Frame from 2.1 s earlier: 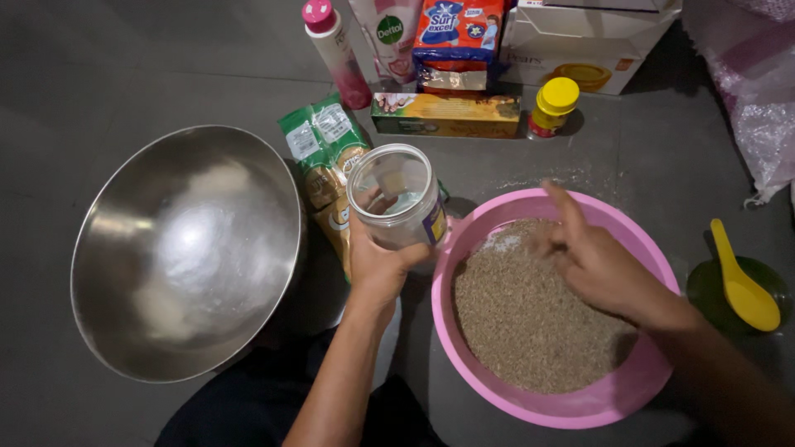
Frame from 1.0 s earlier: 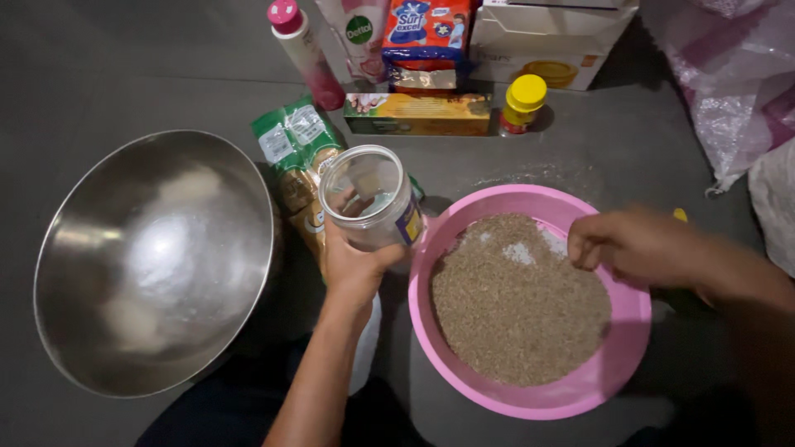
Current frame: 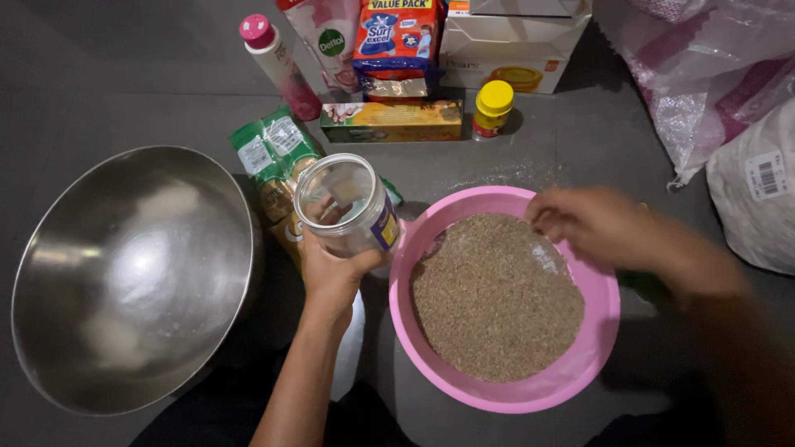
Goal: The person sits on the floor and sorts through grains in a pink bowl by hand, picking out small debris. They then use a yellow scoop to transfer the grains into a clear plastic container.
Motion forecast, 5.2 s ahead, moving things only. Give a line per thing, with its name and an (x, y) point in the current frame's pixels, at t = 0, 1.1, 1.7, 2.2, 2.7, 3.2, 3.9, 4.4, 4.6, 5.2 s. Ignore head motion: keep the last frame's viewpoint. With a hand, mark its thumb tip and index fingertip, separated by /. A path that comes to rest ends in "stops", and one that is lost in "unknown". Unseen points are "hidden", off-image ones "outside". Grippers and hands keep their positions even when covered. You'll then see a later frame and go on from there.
clear plastic jar with purple label: (348, 209) (319, 198) (325, 202) (328, 201) (329, 201) (331, 197) (330, 200) (332, 202) (331, 201) (336, 206)
pink sieve bowl of grains: (504, 299) (504, 299) (504, 299) (504, 299) (504, 299) (504, 299) (511, 277) (507, 290) stops
left hand: (386, 258)/(336, 192) (368, 239)/(302, 191) (372, 245)/(307, 192) (373, 243)/(309, 194) (374, 243)/(312, 193) (374, 239)/(313, 189) (374, 245)/(312, 191) (370, 245)/(314, 195) (375, 245)/(317, 193) (378, 249)/(327, 196)
right hand: (566, 229)/(533, 222) (490, 240)/(476, 219) (504, 243)/(485, 222) (499, 240)/(483, 215) (498, 249)/(493, 219) (599, 247)/(602, 199) (593, 233)/(596, 220) (576, 236)/(580, 218) (571, 236)/(572, 220) (567, 234)/(574, 221)

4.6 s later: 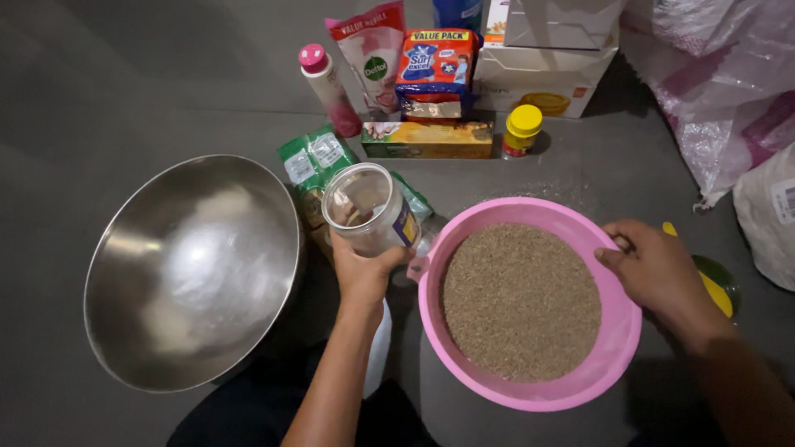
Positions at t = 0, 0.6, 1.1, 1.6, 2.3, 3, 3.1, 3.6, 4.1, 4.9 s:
clear plastic jar with purple label: (370, 211) (376, 216) (416, 234) (395, 220) (409, 220) (395, 224) (403, 226) (385, 226) (418, 270) (366, 208)
pink sieve bowl of grains: (529, 303) (527, 306) (539, 267) (542, 229) (544, 227) (554, 217) (548, 226) (536, 247) (544, 307) (544, 307)
left hand: (410, 253)/(357, 203) (413, 256)/(367, 206) (423, 295)/(413, 221) (418, 290)/(391, 190) (422, 285)/(409, 191) (416, 295)/(408, 211) (417, 296)/(404, 205) (394, 288)/(397, 213) (387, 327)/(425, 241) (385, 263)/(381, 211)
right hand: (596, 253)/(597, 238) (592, 251)/(599, 239) (625, 233)/(636, 236) (666, 213)/(660, 208) (669, 201)/(663, 198) (695, 207)/(677, 215) (681, 211)/(672, 213) (662, 217)/(657, 222) (630, 245)/(641, 239) (564, 266)/(533, 232)

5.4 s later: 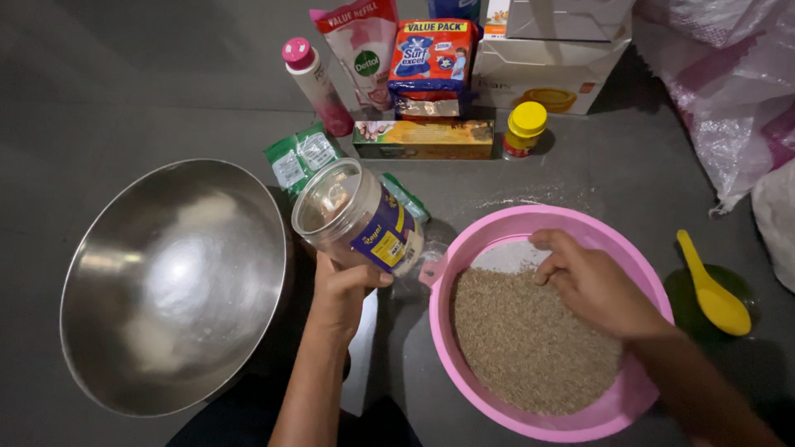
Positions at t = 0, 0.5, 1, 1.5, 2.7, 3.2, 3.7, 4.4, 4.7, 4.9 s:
clear plastic jar with purple label: (358, 219) (368, 223) (370, 225) stops
left hand: (377, 280)/(377, 221) (386, 290)/(366, 202) (386, 292)/(369, 204) (388, 292)/(371, 207) stops
right hand: (555, 276)/(534, 243) (569, 254)/(557, 228) (575, 251)/(567, 241) (562, 253)/(550, 240) (553, 273)/(548, 245) (560, 264)/(550, 252) (562, 245)/(570, 218) (551, 261)/(553, 258) (556, 262)/(562, 264) (585, 227)/(581, 229)

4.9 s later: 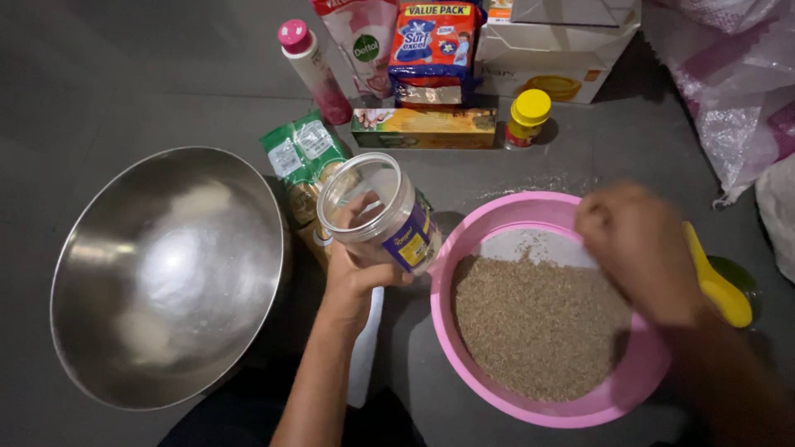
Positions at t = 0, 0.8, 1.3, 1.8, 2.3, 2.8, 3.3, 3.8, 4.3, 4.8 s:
right hand: (592, 217)/(587, 219) (593, 275)/(589, 278) (637, 233)/(624, 226) (613, 246)/(603, 234) (609, 252)/(597, 244) (531, 281)/(518, 279) (526, 267)/(506, 243) (553, 244)/(545, 188) (550, 249)/(545, 208) (554, 257)/(533, 235)

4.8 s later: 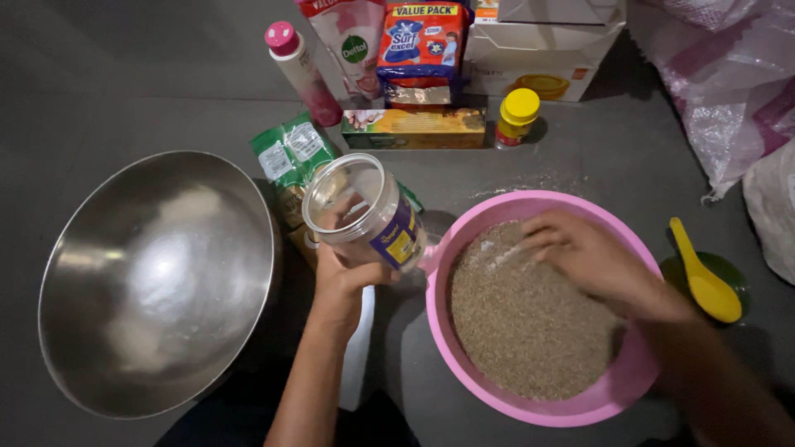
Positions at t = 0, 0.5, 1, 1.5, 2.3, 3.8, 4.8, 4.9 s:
right hand: (541, 253)/(521, 232) (514, 264)/(498, 256) (482, 293)/(465, 279) (570, 242)/(558, 216) (515, 336)/(492, 334) (567, 278)/(556, 275) (554, 278)/(541, 274) (574, 304)/(571, 316)

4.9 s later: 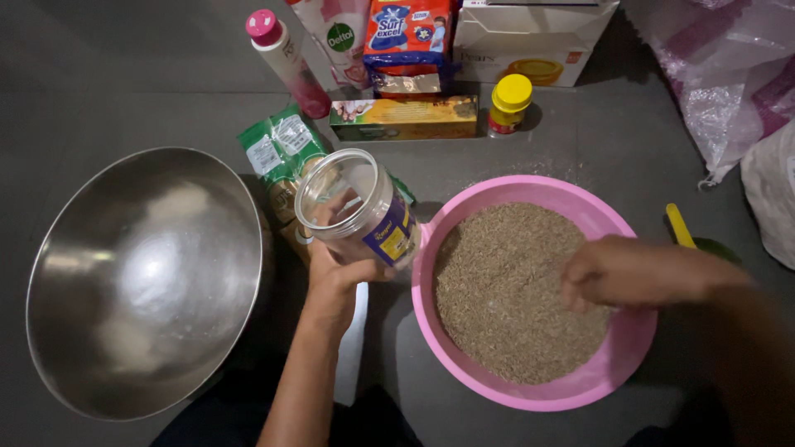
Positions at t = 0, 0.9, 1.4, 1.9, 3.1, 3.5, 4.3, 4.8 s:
pink sieve bowl of grains: (534, 293) (534, 293) (534, 293) (534, 293) (534, 293) (534, 293) (520, 293) (516, 298)
right hand: (570, 294)/(567, 307) (557, 311)/(562, 318) (557, 277)/(536, 268) (601, 306)/(598, 310) (548, 259)/(543, 262) (569, 228)/(557, 211) (588, 222)/(595, 207) (567, 220)/(569, 204)

